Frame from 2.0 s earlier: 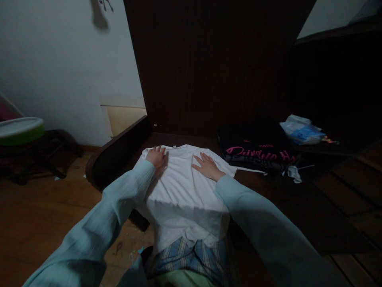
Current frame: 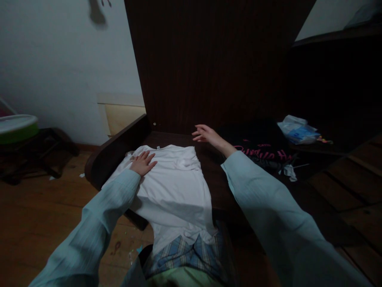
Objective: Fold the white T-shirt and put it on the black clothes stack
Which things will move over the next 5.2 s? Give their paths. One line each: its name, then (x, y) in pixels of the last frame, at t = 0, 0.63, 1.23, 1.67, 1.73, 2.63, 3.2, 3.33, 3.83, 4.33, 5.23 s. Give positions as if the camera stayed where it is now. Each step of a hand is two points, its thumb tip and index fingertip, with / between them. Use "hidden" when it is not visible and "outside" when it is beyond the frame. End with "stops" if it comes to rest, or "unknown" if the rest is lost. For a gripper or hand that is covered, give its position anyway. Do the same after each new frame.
right hand: (197, 128)/(193, 128) (196, 170)/(194, 171) (198, 174)/(197, 174) (203, 172)/(199, 173) (204, 172)/(200, 174) (197, 174)/(198, 172) (196, 171)/(195, 173) (195, 172)/(194, 175) (206, 168)/(201, 166) (200, 173)/(200, 171) (199, 176)/(197, 175)

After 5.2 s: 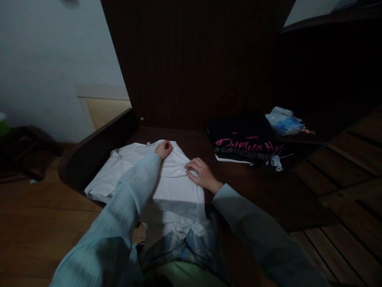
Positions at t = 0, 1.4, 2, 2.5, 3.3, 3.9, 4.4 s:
white T-shirt: (168, 187) (160, 186) (175, 187) (170, 188) (177, 190) (175, 190) (179, 186)
right hand: (188, 171)/(186, 170) (166, 166)/(167, 156) (188, 158)/(188, 149) (161, 167)/(157, 158) (169, 155)/(166, 151) (167, 157)/(163, 156) unknown

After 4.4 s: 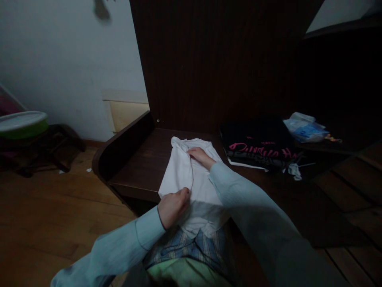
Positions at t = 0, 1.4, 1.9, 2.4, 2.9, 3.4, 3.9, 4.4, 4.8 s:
white T-shirt: (192, 186) (191, 189) (199, 188) (197, 187) (198, 189) (193, 188) (195, 188) (201, 184) (201, 184)
left hand: (183, 203)/(186, 196) (182, 185)/(179, 171) (193, 168)/(193, 157) (189, 158)/(191, 151) (196, 165)/(199, 158) (191, 161)/(193, 162) (188, 160)/(194, 156) (187, 150)/(190, 147) (185, 148)/(188, 146)

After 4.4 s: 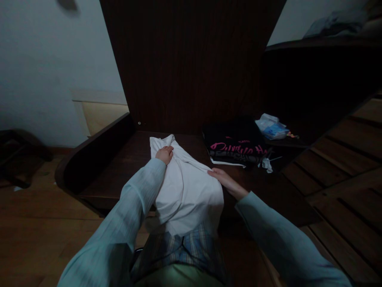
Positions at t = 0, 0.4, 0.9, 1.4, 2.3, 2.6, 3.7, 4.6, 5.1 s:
white T-shirt: (186, 186) (186, 186) (181, 186) (181, 188) (176, 188) (175, 189) stops
left hand: (171, 153)/(174, 149) (169, 151)/(172, 148) (168, 151)/(171, 148) (172, 149)/(172, 149) (171, 155)/(170, 149) (176, 164)/(177, 155) (179, 167)/(177, 156) (158, 154)/(157, 155) (157, 151)/(156, 149)
right hand: (208, 174)/(211, 177) (219, 188)/(219, 186) (212, 213)/(209, 208) (207, 238)/(200, 229) (194, 195)/(187, 185) (191, 195)/(190, 196) (178, 155)/(176, 148) (172, 161)/(174, 153) (171, 161)/(176, 153)

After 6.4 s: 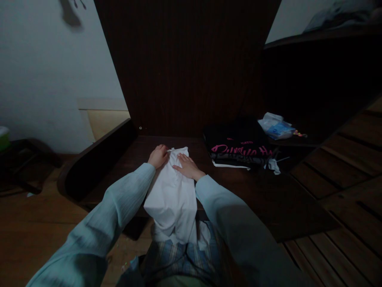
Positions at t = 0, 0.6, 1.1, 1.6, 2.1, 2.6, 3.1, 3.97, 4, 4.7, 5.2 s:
white T-shirt: (173, 195) (175, 193) (175, 193) (178, 192) (178, 189) (177, 184) (176, 177) (181, 177) stops
left hand: (167, 153)/(168, 152) (160, 160)/(160, 161) (159, 161)/(159, 160) (179, 188)/(184, 176) (180, 176)/(181, 166) (176, 158)/(177, 149) (168, 167)/(169, 166) (164, 201)/(163, 193) (164, 203)/(162, 195) (194, 219)/(193, 210) (168, 214)/(171, 203)
right hand: (172, 165)/(177, 156) (176, 158)/(178, 153) (175, 162)/(178, 154) (177, 157)/(179, 150) (190, 153)/(185, 149) (176, 174)/(175, 165) (178, 162)/(178, 154) (205, 201)/(199, 188) (205, 205)/(199, 191) (209, 221)/(202, 211) (191, 200)/(189, 196)

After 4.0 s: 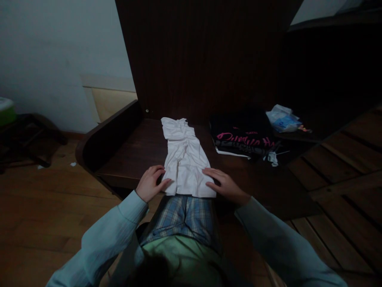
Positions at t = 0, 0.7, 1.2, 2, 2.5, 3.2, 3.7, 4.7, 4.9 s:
left hand: (170, 179)/(167, 173) (196, 193)/(195, 187) (173, 189)/(176, 180) (173, 175)/(173, 173) (184, 144)/(185, 138) (180, 143)/(183, 141) (177, 142)/(181, 141) (182, 144)/(184, 142) (182, 144)/(184, 143)
right hand: (206, 184)/(201, 172) (209, 196)/(203, 188) (194, 179)/(192, 175) (202, 186)/(197, 178) (203, 170)/(206, 174) (211, 171)/(212, 178) (210, 182)/(214, 187) (195, 189)/(193, 189) (195, 189)/(194, 189)

